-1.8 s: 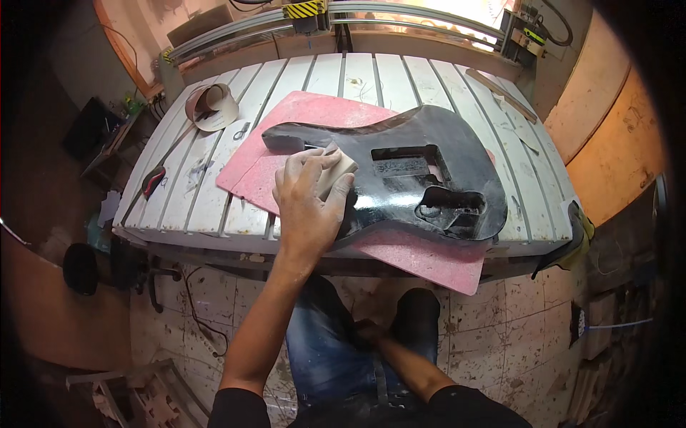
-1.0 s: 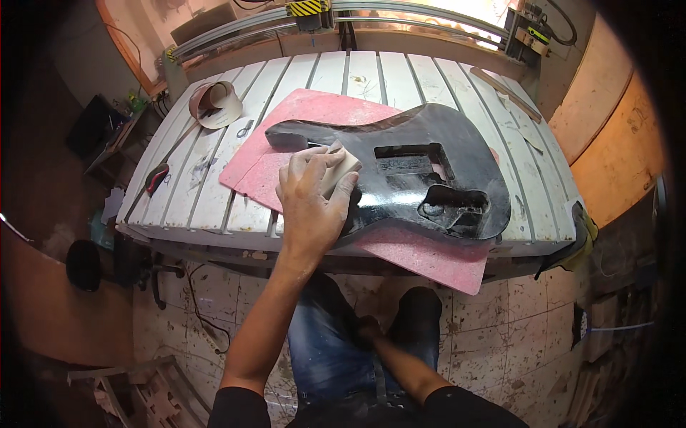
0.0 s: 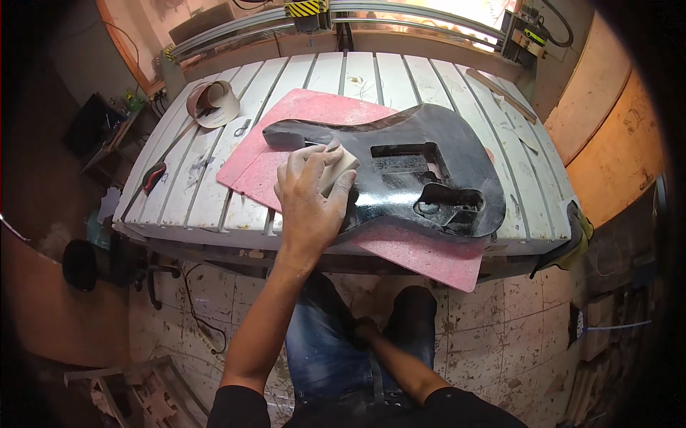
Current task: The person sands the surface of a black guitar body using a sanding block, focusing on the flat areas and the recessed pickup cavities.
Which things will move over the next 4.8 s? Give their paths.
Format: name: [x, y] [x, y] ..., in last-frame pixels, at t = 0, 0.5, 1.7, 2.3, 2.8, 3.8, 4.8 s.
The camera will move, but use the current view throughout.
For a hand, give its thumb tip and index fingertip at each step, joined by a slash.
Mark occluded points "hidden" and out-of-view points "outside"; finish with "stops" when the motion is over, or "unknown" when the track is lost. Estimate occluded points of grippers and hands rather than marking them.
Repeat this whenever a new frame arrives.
black guitar body: [402, 171] [402, 171] [402, 171] [402, 171] [402, 171] [397, 171] [385, 179]
pale sanding block: [340, 165] [341, 164] hidden [335, 165] [362, 188] [349, 153] [317, 135]
pink foam mat: [359, 181] [359, 181] [359, 181] [359, 181] [359, 181] [362, 179] [371, 174]
right hand: [354, 328]/[357, 327] [352, 326]/[356, 326] [354, 327]/[357, 327] [352, 330]/[355, 331] [405, 340]/[391, 324] [469, 193]/[479, 175] [449, 164]/[467, 148]

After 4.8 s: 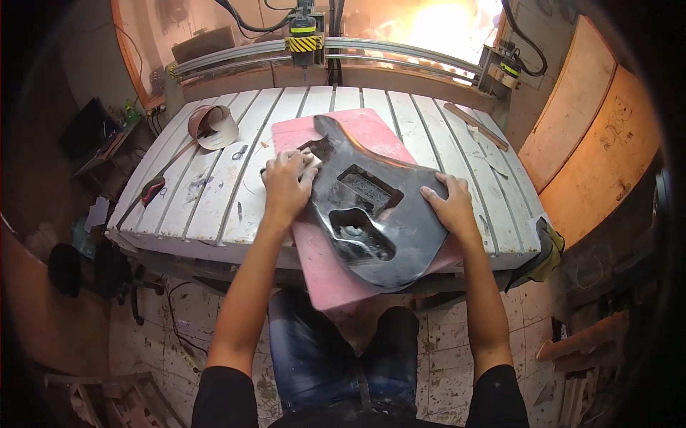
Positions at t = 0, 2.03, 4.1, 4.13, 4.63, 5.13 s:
pale sanding block: [308, 164] [359, 204] [365, 230] [364, 229] [346, 195] [310, 182]
left hand: [313, 172]/[307, 160] [360, 204]/[352, 197] [357, 227]/[352, 218] [359, 230]/[354, 221] [351, 205]/[344, 196] [329, 196]/[322, 188]

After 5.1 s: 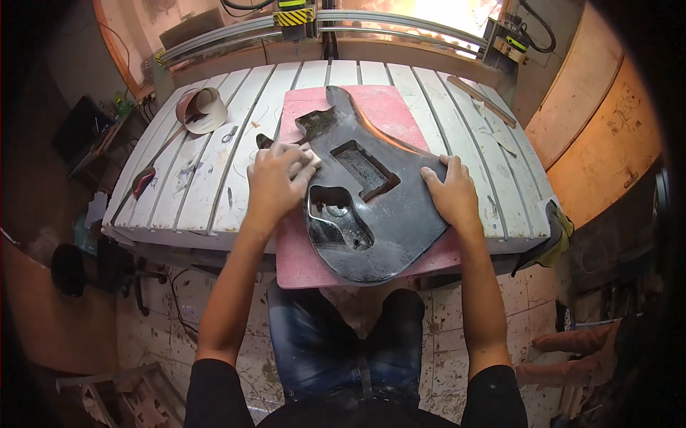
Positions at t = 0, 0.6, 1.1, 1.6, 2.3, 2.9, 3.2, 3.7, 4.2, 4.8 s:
pale sanding block: [305, 162] [299, 164] [291, 161] [288, 159] [323, 182] [297, 177] [312, 198] [331, 230] [345, 247] [344, 248]
left hand: [326, 177]/[318, 168] [315, 170]/[307, 163] [304, 174]/[297, 166] [307, 171]/[300, 165] [322, 181]/[314, 170] [304, 189]/[300, 179] [318, 209]/[315, 200] [334, 233]/[328, 220] [343, 249]/[340, 237] [341, 251]/[339, 239]
right hand: [427, 171]/[446, 160] [428, 172]/[447, 160] [429, 172]/[448, 160] [429, 172]/[447, 161] [430, 172]/[449, 161] [430, 171]/[449, 161] [432, 170]/[451, 160] [431, 169]/[450, 159] [429, 169]/[450, 160] [372, 163]/[403, 141]

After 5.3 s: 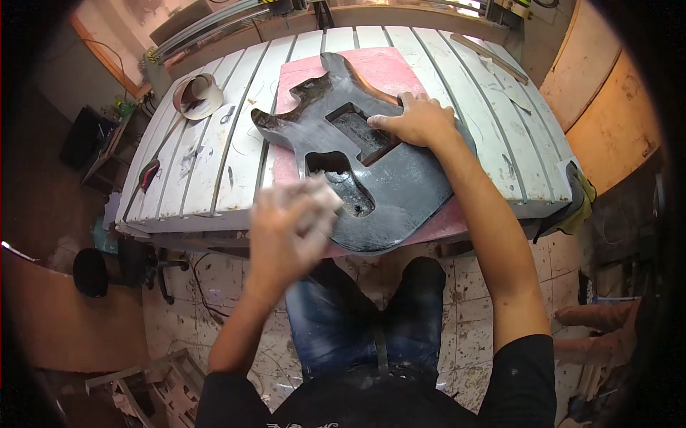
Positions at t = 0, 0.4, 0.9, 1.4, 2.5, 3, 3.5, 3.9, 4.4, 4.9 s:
black guitar body: [355, 150] [357, 146] [356, 143] [355, 137] [364, 138] stops
pale sanding block: [323, 201] [335, 210] [318, 189] [290, 163] [302, 182] [286, 156] [303, 174] [297, 169] [295, 165] [301, 167]
left hand: [326, 210]/[320, 200] [331, 214]/[327, 201] [319, 201]/[312, 189] [300, 176]/[293, 168] [299, 190]/[295, 180] [292, 173]/[288, 164] [304, 185]/[297, 175] [299, 178]/[292, 173] stops

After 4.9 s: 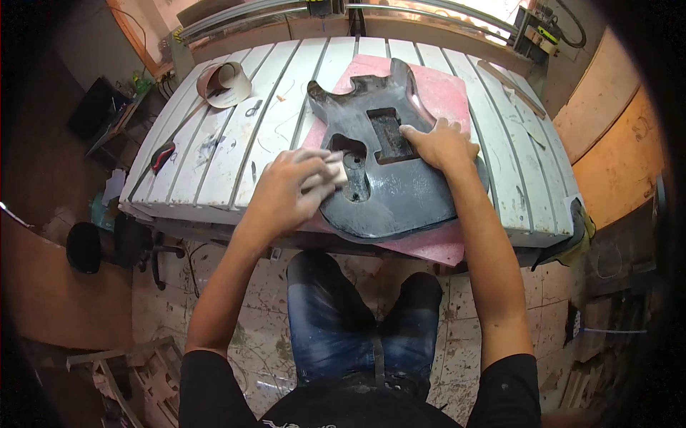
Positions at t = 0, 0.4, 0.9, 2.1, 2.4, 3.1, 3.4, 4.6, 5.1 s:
black guitar body: [387, 151] [381, 149] [387, 151] [383, 151] [381, 151] [382, 152] [382, 152] [376, 145] [374, 143]
pale sanding block: [331, 173] [319, 159] [331, 162] [311, 173] [307, 170] [345, 270] [350, 290] [333, 148] [330, 189]
left hand: [329, 181]/[324, 174] [326, 175]/[321, 165] [327, 179]/[324, 168] [314, 195]/[311, 184] [313, 193]/[307, 183] [315, 277]/[327, 253] [326, 294]/[334, 275] [367, 247]/[319, 166] [361, 252]/[316, 166]
right hand: [405, 131]/[444, 124] [402, 131]/[442, 124] [403, 133]/[441, 126] [403, 132]/[443, 126] [401, 132]/[442, 126] [352, 267]/[341, 224] [367, 281]/[343, 244] [339, 179]/[323, 155] [340, 208]/[323, 188]

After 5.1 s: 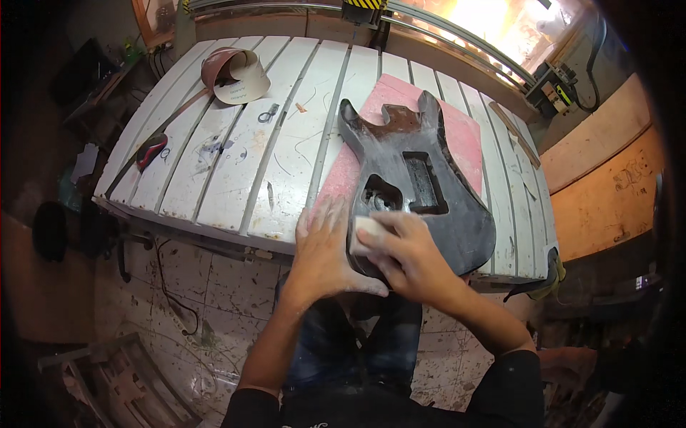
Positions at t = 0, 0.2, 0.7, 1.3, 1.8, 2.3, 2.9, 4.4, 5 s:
pale sanding block: [367, 235] [366, 199] [368, 253] [369, 219] [416, 207] [412, 195] [414, 178] [478, 196] [467, 196]
left hand: [379, 292]/[341, 198] [378, 294]/[344, 198] [370, 289]/[340, 198] [371, 285]/[342, 197] [392, 200]/[359, 155] [365, 190]/[355, 142] [366, 189]/[357, 142] [397, 226]/[370, 179] [408, 283]/[392, 213]
right hand: [373, 254]/[361, 235] [367, 224]/[360, 204] [373, 263]/[359, 246] [368, 245]/[359, 225] [417, 229]/[414, 209] [413, 218]/[409, 202] [413, 202]/[411, 184] [468, 211]/[473, 192] [463, 209]/[468, 191]

